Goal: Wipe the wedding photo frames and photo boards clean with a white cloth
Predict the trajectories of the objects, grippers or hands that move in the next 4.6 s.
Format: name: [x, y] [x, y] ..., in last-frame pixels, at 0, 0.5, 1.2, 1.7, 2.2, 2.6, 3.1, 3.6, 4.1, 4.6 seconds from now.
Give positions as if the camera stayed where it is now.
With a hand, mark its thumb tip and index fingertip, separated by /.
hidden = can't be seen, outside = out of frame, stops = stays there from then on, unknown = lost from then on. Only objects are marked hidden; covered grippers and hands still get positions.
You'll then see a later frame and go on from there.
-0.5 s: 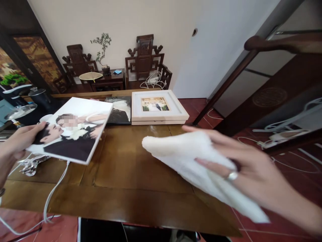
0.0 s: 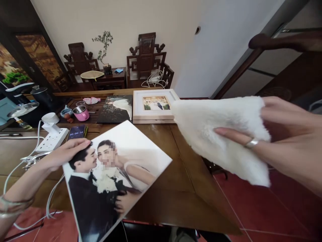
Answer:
white fluffy cloth: [224, 134] [173, 153] [174, 150] [168, 152] [165, 137] [167, 151] [162, 139] [174, 173] [161, 131] [172, 173]
white wedding portrait photo board: [114, 175] [149, 166] [150, 158] [143, 155] stops
left hand: [92, 142]/[90, 151] [129, 136]/[122, 143] [127, 135]/[124, 127] [123, 148]/[123, 138] [125, 152]/[124, 142] [127, 154]/[125, 140] [125, 149]/[124, 139] stops
right hand: [222, 127]/[228, 132] [175, 165]/[168, 171] [174, 167]/[156, 164] [177, 170]/[152, 166] [171, 150]/[151, 146] [175, 169]/[150, 166] [171, 151]/[150, 148] [185, 193]/[159, 196] [171, 138]/[150, 137] [187, 199]/[158, 200]

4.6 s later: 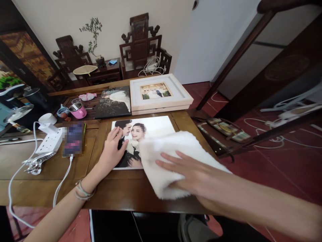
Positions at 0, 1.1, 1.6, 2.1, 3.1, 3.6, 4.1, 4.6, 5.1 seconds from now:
white fluffy cloth: [177, 162] [158, 128] [164, 163] [145, 121] [143, 121] [157, 163] [151, 140] [155, 133] [156, 162]
left hand: [126, 140]/[125, 131] [123, 140]/[125, 129] [122, 139]/[124, 128] [121, 139]/[124, 129] [121, 139]/[124, 129] [120, 140]/[123, 129] [120, 140]/[123, 129] [120, 138]/[122, 128] [116, 136]/[123, 129]
right hand: [195, 186]/[164, 190] [165, 140]/[142, 140] [163, 196]/[147, 188] [146, 137]/[129, 133] [146, 136]/[128, 134] [162, 197]/[142, 192] [151, 162]/[129, 159] [156, 151]/[138, 146] [161, 194]/[146, 195]

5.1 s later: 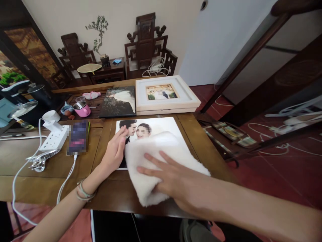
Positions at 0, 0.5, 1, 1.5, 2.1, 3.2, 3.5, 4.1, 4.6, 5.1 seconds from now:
white fluffy cloth: [162, 165] [134, 124] [179, 125] [180, 144] [186, 156] [184, 168] [171, 152] [168, 167] [157, 121] [165, 172]
left hand: [122, 137]/[129, 130] [129, 142]/[135, 136] [130, 142]/[134, 133] [130, 141]/[130, 131] stops
right hand: [168, 198]/[152, 198] [135, 132]/[121, 137] [185, 133]/[162, 131] [197, 163]/[167, 165] [202, 172]/[170, 175] [197, 197]/[175, 198] [184, 172]/[159, 178] [176, 198]/[155, 196] [163, 134]/[141, 134] [170, 204]/[147, 199]

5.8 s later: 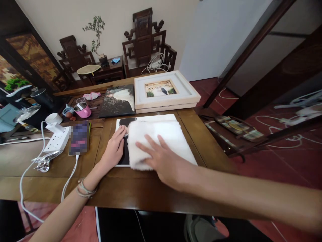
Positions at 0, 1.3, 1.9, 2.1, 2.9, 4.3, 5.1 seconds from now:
white fluffy cloth: [158, 143] [163, 156] [145, 160] [164, 164] [149, 121] [178, 140] [176, 129]
left hand: [124, 139]/[130, 129] [123, 139]/[129, 129] [113, 132]/[120, 123] [124, 137]/[129, 128] [129, 141]/[133, 134] [132, 140]/[132, 131] [131, 140]/[131, 130]
right hand: [159, 171]/[139, 164] [171, 181]/[152, 183] [145, 189]/[138, 188] [172, 192]/[155, 193] [151, 129]/[137, 134] [190, 160]/[162, 163] [187, 146]/[166, 147]

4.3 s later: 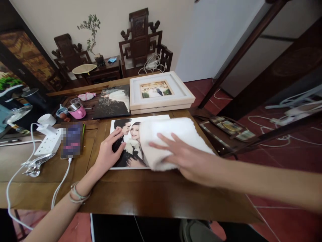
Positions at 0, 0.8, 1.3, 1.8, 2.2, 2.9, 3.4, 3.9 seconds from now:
white fluffy cloth: [172, 143] [170, 132] [167, 139] [178, 159] [160, 135] [161, 166] [152, 124] [158, 159]
right hand: [183, 163]/[156, 166] [181, 148]/[160, 150] [178, 156]/[155, 160] [189, 187]/[164, 187] [168, 151]/[148, 154] [171, 195]/[148, 195] [153, 140]/[135, 139] [168, 184]/[147, 188]

